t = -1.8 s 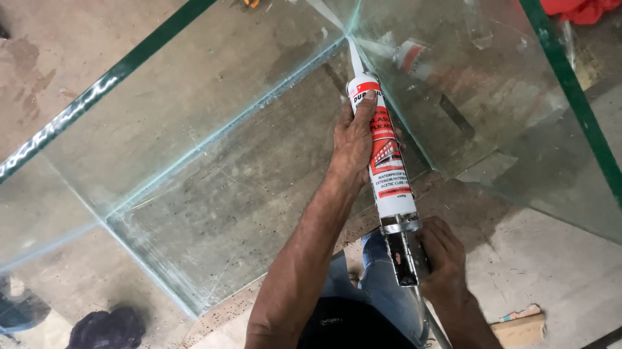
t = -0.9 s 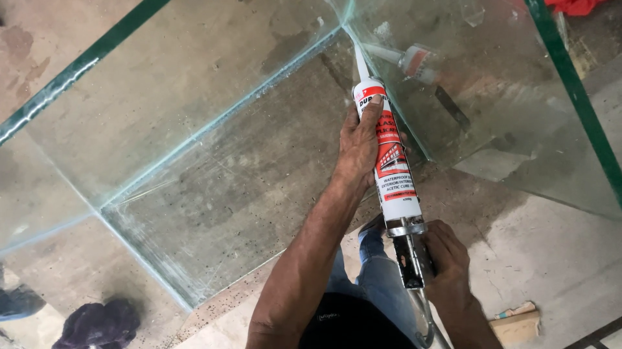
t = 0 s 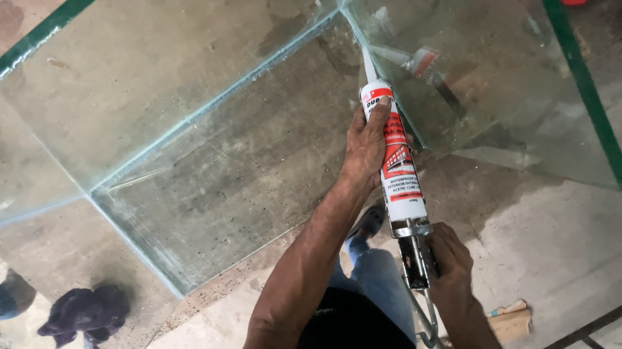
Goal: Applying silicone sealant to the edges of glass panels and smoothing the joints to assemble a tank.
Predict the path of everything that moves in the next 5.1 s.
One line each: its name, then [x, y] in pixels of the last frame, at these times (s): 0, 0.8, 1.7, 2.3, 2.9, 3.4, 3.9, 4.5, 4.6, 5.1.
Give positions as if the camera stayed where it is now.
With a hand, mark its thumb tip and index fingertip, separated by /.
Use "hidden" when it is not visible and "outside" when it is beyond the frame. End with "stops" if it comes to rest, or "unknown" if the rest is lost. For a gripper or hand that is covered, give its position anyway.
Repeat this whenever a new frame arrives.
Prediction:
metal caulking gun with white and red sealant tube: [401, 189] [419, 217] [432, 240] [440, 255] [448, 267] [458, 279] [551, 273] [501, 20] [489, 6] [485, 15]
left hand: [385, 99]/[384, 105] [402, 128]/[400, 132] [416, 154]/[412, 151] [424, 168]/[422, 170] [434, 183]/[428, 181] [445, 200]/[437, 191] [460, 215]/[397, 156] [441, 174]/[384, 149] [439, 171]/[384, 148] [432, 161]/[417, 146]
right hand: [416, 238]/[416, 240] [412, 286]/[433, 269] [449, 282]/[445, 291] [454, 296]/[452, 301] [458, 306]/[457, 305] [469, 339]/[468, 335] [534, 339]/[516, 300] [549, 52]/[499, 65] [551, 33]/[489, 63] [466, 129]/[455, 110]

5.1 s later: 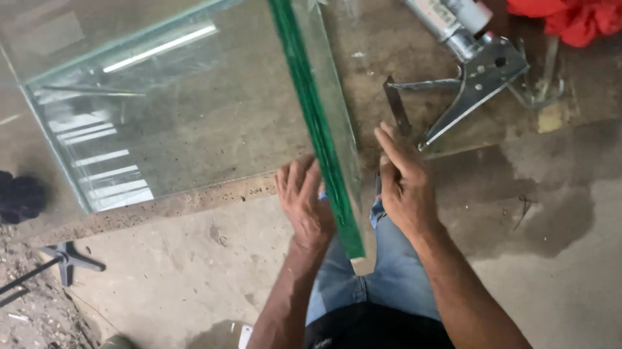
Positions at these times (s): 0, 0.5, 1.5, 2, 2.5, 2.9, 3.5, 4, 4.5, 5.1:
left hand: [339, 181]/[329, 159] [345, 178]/[340, 156] [343, 169]/[343, 155] [355, 153]/[357, 163] [353, 157]/[349, 157] [355, 157]/[349, 158] [356, 158]/[351, 160] [351, 156]/[347, 159] [349, 157]/[348, 160] [346, 158]/[345, 163]
right hand: [385, 159]/[375, 134] [378, 134]/[367, 125] [367, 153]/[358, 141] [372, 162]/[362, 123] [376, 159]/[363, 121] [370, 152]/[365, 112] [371, 153]/[358, 118] [369, 153]/[356, 119] [368, 153]/[355, 120] [363, 156]/[352, 119]

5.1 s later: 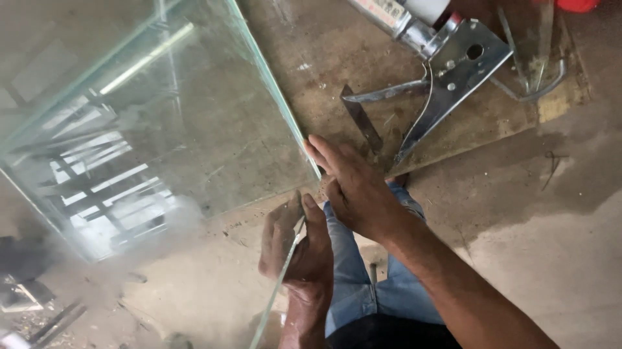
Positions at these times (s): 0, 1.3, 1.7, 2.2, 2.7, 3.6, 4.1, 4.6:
left hand: [301, 196]/[300, 203] [312, 200]/[303, 197] [314, 202]/[304, 199] [321, 208]/[302, 196] [322, 206]/[307, 180] [327, 205]/[316, 180] [327, 234]/[330, 214] [276, 190]/[265, 172]
right hand: [330, 179]/[312, 138] [276, 36]/outside [303, 84]/[263, 39] [359, 168]/[336, 152] [362, 188]/[352, 177] [340, 187]/[338, 163] [329, 192]/[335, 163] [350, 199]/[341, 177]

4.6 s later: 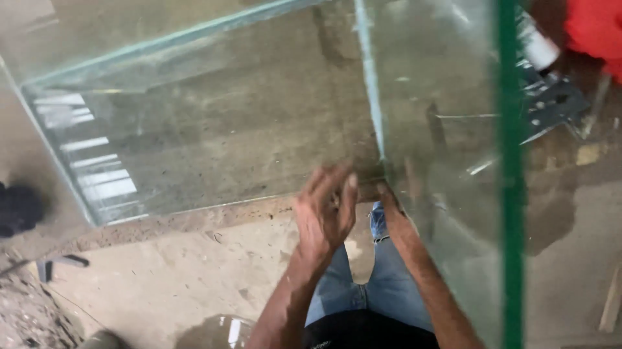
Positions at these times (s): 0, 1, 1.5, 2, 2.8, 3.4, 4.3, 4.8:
left hand: [359, 180]/[352, 161] [346, 48]/outside [340, 60]/[341, 0] [354, 80]/[352, 32] [362, 132]/[358, 80] [368, 170]/[364, 118] [375, 212]/[369, 170] [356, 220]/[346, 185]
right hand: [387, 204]/[386, 183] [378, 191]/[394, 161] [377, 188]/[391, 163] [376, 186]/[389, 162] [379, 183]/[394, 162] [387, 182]/[389, 158] [380, 185]/[394, 158] [403, 192]/[400, 153]

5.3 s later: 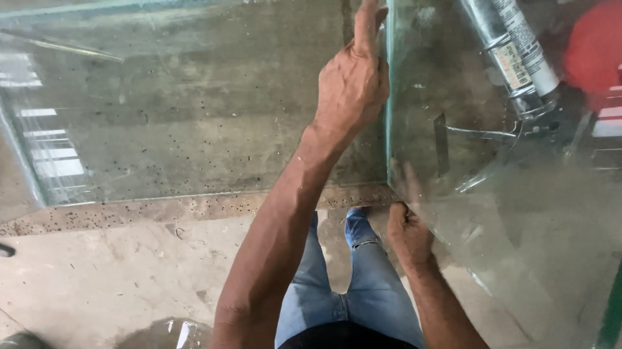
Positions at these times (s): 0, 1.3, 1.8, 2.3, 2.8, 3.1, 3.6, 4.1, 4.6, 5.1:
left hand: [373, 65]/outside [375, 71]/[371, 20] [369, 127]/[369, 73] [354, 47]/[379, 19] [362, 54]/[380, 35] [362, 42]/[375, 32] [344, 122]/[336, 111] [286, 272]/[285, 269] [221, 317]/[220, 287] [242, 331]/[304, 296]
right hand: [410, 209]/[402, 212] [401, 203]/[411, 164] [411, 212]/[400, 219] [401, 202]/[408, 163] [400, 201]/[409, 163] [402, 200]/[408, 163] [404, 200]/[409, 162] [403, 194]/[404, 156] [397, 231]/[411, 206] [245, 326]/[236, 277]

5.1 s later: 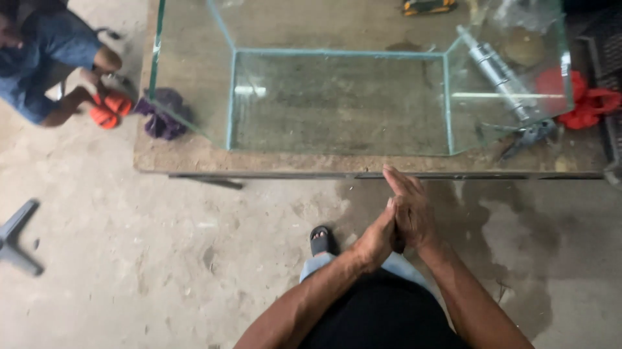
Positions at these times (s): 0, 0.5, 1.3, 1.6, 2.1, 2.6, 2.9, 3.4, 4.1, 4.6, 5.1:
left hand: [394, 191]/[418, 196] [436, 268]/[445, 200] [411, 199]/[400, 157] [356, 172]/[376, 162] [300, 163]/[340, 148] [394, 144]/[387, 154] [418, 109]/[421, 87] [420, 95]/[442, 71] [428, 119]/[441, 102] [434, 141]/[443, 122] [433, 157]/[446, 147]
right hand: [391, 196]/[384, 168] [420, 200]/[422, 173] [408, 212]/[390, 196] [392, 218]/[379, 199] [390, 219]/[387, 200] [463, 193]/[478, 178] [454, 154]/[473, 141] [453, 150]/[458, 138] [453, 148]/[457, 137] [452, 149]/[457, 137] [449, 143]/[447, 147]

